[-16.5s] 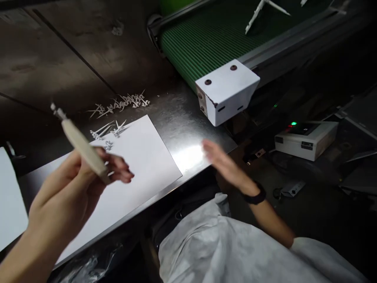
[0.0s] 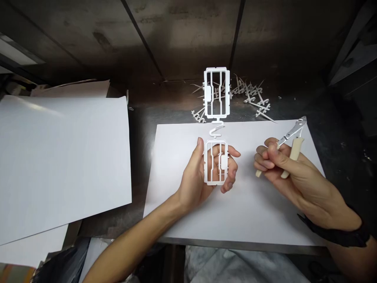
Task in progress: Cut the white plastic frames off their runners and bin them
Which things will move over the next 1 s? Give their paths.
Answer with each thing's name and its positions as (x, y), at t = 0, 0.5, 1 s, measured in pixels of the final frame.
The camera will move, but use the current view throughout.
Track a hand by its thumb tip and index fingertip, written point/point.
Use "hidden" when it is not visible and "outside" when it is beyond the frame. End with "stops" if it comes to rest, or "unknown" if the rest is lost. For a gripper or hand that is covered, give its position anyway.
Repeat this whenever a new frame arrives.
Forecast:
cream-handled cutters: (289, 147) (288, 143) (297, 148)
white plastic frame with runner: (217, 94) (215, 94) (208, 94)
left hand: (201, 136)/(238, 157) (201, 137)/(236, 154) (201, 137)/(231, 152)
right hand: (266, 145)/(275, 157) (264, 150)/(269, 141) (285, 172)/(276, 161)

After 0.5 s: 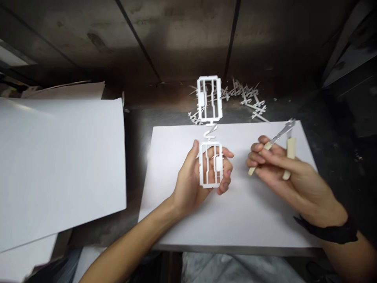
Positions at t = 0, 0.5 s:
cream-handled cutters: (280, 147) (288, 153)
right hand: (258, 154)/(263, 144) (277, 176)/(268, 165)

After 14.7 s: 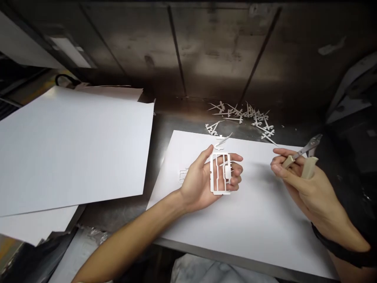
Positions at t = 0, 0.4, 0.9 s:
white plastic frame with runner: (220, 173) (220, 170) (236, 171)
left hand: (215, 145)/(238, 159) (221, 149)/(231, 162) (258, 177)/(249, 172)
right hand: (273, 166)/(276, 151) (287, 159)/(280, 164) unknown

